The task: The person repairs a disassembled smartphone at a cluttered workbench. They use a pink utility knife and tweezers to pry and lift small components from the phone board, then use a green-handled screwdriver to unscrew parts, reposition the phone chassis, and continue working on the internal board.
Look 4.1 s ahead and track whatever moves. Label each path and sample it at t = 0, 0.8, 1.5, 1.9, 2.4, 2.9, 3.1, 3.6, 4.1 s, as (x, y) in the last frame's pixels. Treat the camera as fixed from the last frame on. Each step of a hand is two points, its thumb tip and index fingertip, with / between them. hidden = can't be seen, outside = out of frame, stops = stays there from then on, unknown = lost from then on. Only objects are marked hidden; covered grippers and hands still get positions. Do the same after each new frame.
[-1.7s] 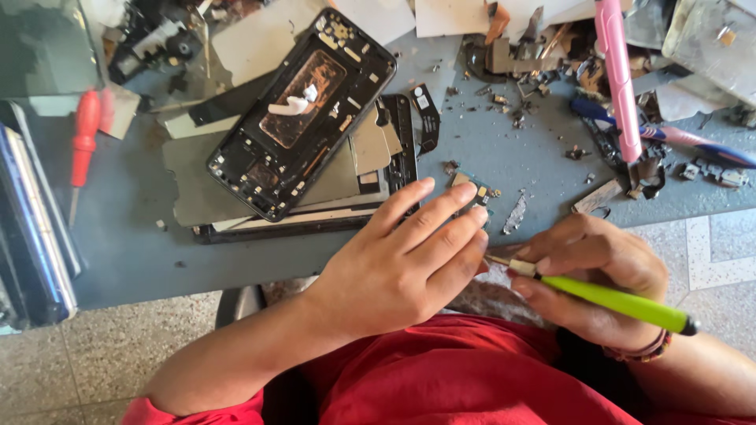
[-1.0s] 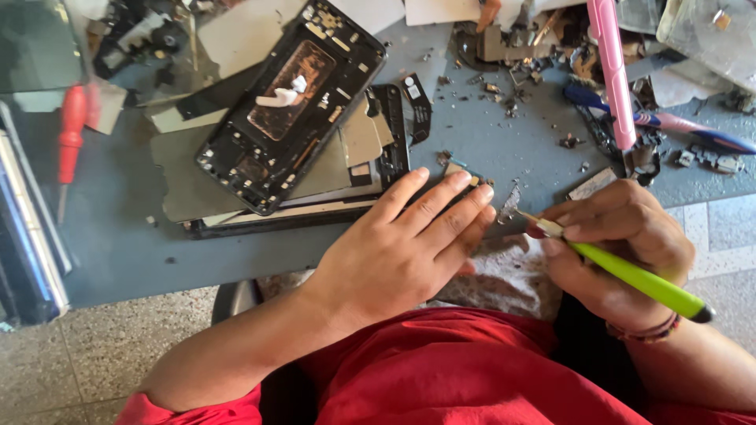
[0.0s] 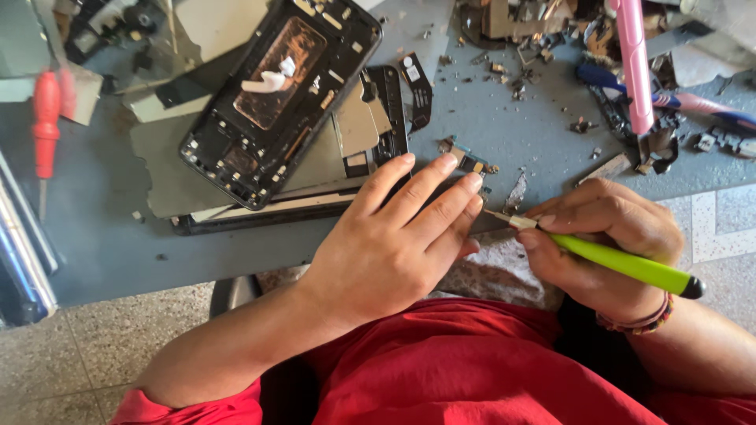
green-handled screwdriver: (599, 255) (615, 342) (546, 194) (488, 159) stops
pink utility knife: (634, 57) (634, 57) (634, 57) (634, 57) (571, 81) outside (693, 345) (636, 365) (640, 374)
small circuit board: (472, 168) (432, 243) stops
left hand: (472, 252)/(470, 206) (441, 401)/(439, 331) (418, 394)/(399, 338) (389, 401)/(367, 344) (373, 379)/(368, 330) (414, 379)/(412, 321) (425, 361)/(421, 302) (447, 334)/(443, 286) (450, 339)/(446, 293)
right hand: (529, 231)/(560, 225) (523, 348)/(568, 357) (486, 303)/(529, 242) (440, 249)/(482, 193) (562, 209)/(598, 167) (717, 332)/(723, 314) (642, 407)/(659, 392) (497, 313)/(542, 330) (500, 320)/(541, 339)

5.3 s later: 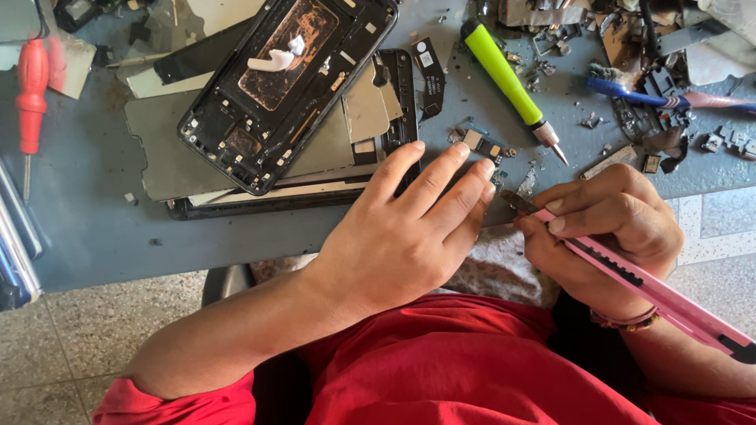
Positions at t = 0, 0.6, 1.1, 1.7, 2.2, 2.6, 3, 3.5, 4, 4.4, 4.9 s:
pink utility knife: (644, 283) (662, 284) (647, 269) (677, 281) (663, 280) (675, 281) (672, 286) (687, 298) (745, 348) outside outside
small circuit board: (488, 149) (488, 149) (488, 149) (488, 149) (488, 149) (488, 149) (488, 149) (488, 149) (488, 149) (488, 149) (521, 193)
left hand: (470, 227)/(474, 194) (481, 232)/(483, 194) (476, 224)/(476, 185) (494, 233)/(493, 193) (483, 233)/(480, 195) (493, 233)/(493, 194) (488, 236)/(487, 196) (505, 239)/(503, 200) (514, 266)/(517, 212) (517, 283)/(527, 231) (502, 303)/(515, 263)
right hand: (521, 222)/(562, 228) (531, 223)/(571, 229) (524, 213)/(563, 219) (539, 224)/(582, 230) (527, 221)/(571, 226) (538, 222)/(581, 232) (534, 222)/(578, 232) (545, 232)/(589, 242) (566, 245)/(615, 254) (570, 259)/(614, 261) (581, 275)/(615, 279)

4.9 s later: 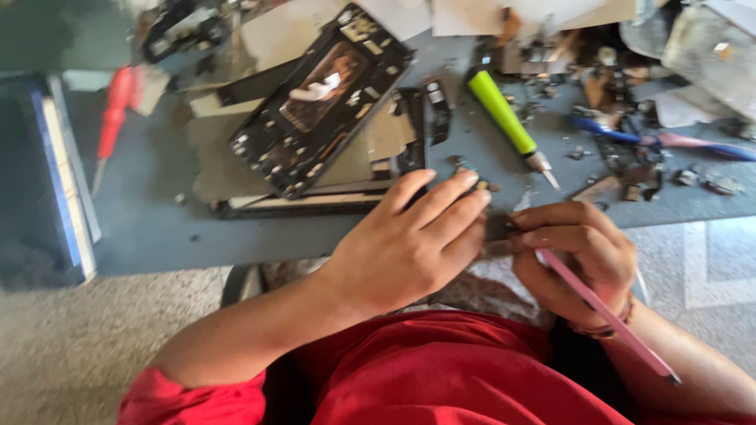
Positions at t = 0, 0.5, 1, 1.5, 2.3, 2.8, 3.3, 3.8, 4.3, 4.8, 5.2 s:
pink utility knife: (600, 307) (587, 304) (608, 291) (593, 288) (615, 286) (595, 282) (595, 271) (589, 269) (576, 280) (558, 287) (561, 285)
small circuit board: (480, 183) (481, 180) (479, 182) (479, 181) (489, 222) (481, 238) (471, 201) stops
left hand: (464, 249)/(473, 224) (455, 249)/(464, 224) (470, 244)/(467, 213) (469, 240)/(469, 209) (477, 209)/(478, 175) (478, 219)/(476, 194) (475, 242)/(466, 219) (473, 237)/(467, 216) stops
right hand: (519, 239)/(533, 234) (510, 236)/(523, 233) (507, 232)/(534, 235) (501, 235)/(520, 231) (539, 224)/(565, 230) (517, 234)/(543, 225) (505, 232)/(530, 223) (500, 227)/(527, 223) (499, 237)/(519, 231) (489, 239)/(503, 236) (493, 236)/(504, 234)

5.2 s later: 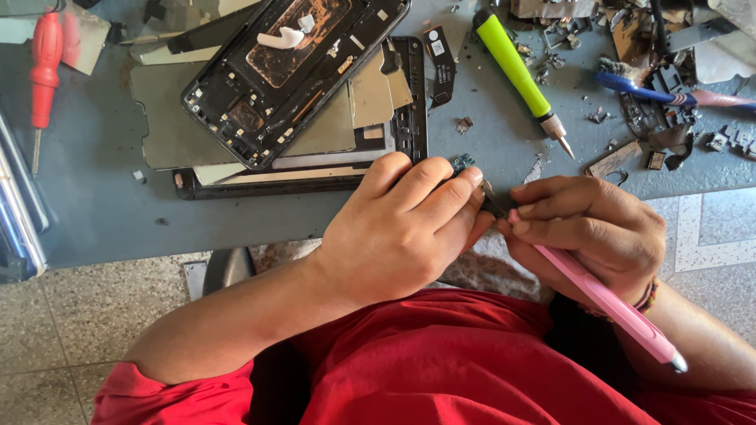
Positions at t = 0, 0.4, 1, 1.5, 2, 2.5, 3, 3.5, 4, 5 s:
pink utility knife: (593, 289) (604, 306) (611, 314) (585, 305) (584, 307) (630, 300) (595, 288) (589, 277) (591, 280) (584, 288)
small circuit board: (478, 179) (477, 182) (485, 200) (486, 194) (485, 195) (493, 183) (496, 174) stops
left hand: (482, 222)/(471, 200) (482, 227)/(471, 205) (482, 237)/(464, 220) (481, 229)/(465, 210) (479, 225)/(466, 208) (487, 226)/(474, 183) (489, 223)/(473, 178) stops
right hand: (504, 226)/(521, 224) (502, 231)/(521, 227) (511, 236)/(532, 233) (501, 241)/(524, 247) (502, 242)/(526, 250) (529, 225)/(558, 229) (512, 234)/(531, 236) (506, 225)/(526, 222) (512, 220)/(532, 224) (510, 235)/(525, 230)

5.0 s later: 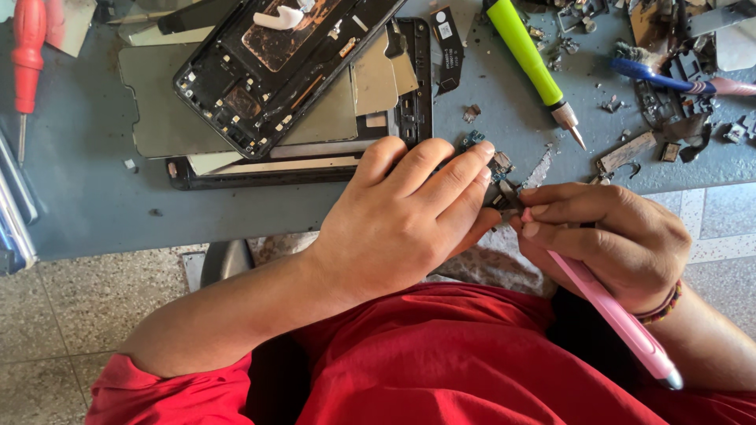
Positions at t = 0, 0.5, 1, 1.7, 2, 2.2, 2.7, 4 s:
pink utility knife: (598, 295) (604, 313) hidden outside outside outside stops
blue and pink toothbrush: (703, 87) (703, 87) (703, 87) (703, 87) (703, 87) (703, 87) (745, 90) (624, 212)
small circuit board: (499, 168) (501, 171) (508, 185) (524, 189) (516, 181) (520, 174) (520, 154) (523, 152)
left hand: (491, 220)/(476, 170) (495, 224)/(481, 173) (505, 241)/(501, 185) (499, 252)/(497, 190) (496, 246)/(487, 192) (497, 241)/(494, 189) (495, 225)/(487, 187) (489, 221)/(484, 178)
right hand: (516, 234)/(532, 229) (515, 238)/(533, 236) (659, 247)/(655, 268) (715, 3)/outside (702, 1)/outside (726, 37)/outside (735, 121)/(755, 87) (629, 235)/(621, 207)

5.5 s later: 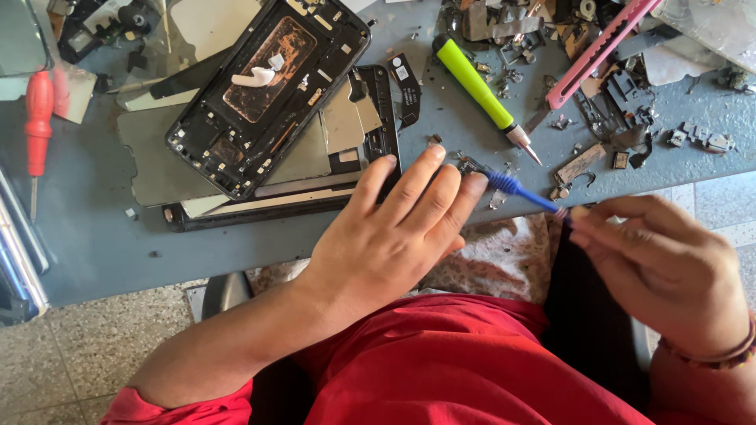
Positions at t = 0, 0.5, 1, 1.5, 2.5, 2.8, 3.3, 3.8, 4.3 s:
pink utility knife: (600, 51) (600, 51) (600, 51) (581, 81) (476, 228) (495, 212) (716, 94) (574, 151) (675, 242)
blue and pink toothbrush: (561, 211) (731, 57) (713, 58) (676, 59) stops
left hand: (460, 238)/(470, 179) (441, 215)/(469, 172) (439, 212)/(463, 170) (446, 230)/(460, 172) (429, 214)/(454, 164) (439, 225)/(451, 169) (446, 222)/(456, 163) (452, 228)/(461, 170) (443, 211)/(458, 170)
right hand: (585, 236)/(583, 211) (700, 115)/(711, 96) (652, 71)/(666, 46) (580, 66)/(582, 58) (493, 238)/(500, 179) (489, 214)/(522, 173) (626, 121)/(639, 116) (579, 144)/(578, 121) (637, 211)/(645, 223)

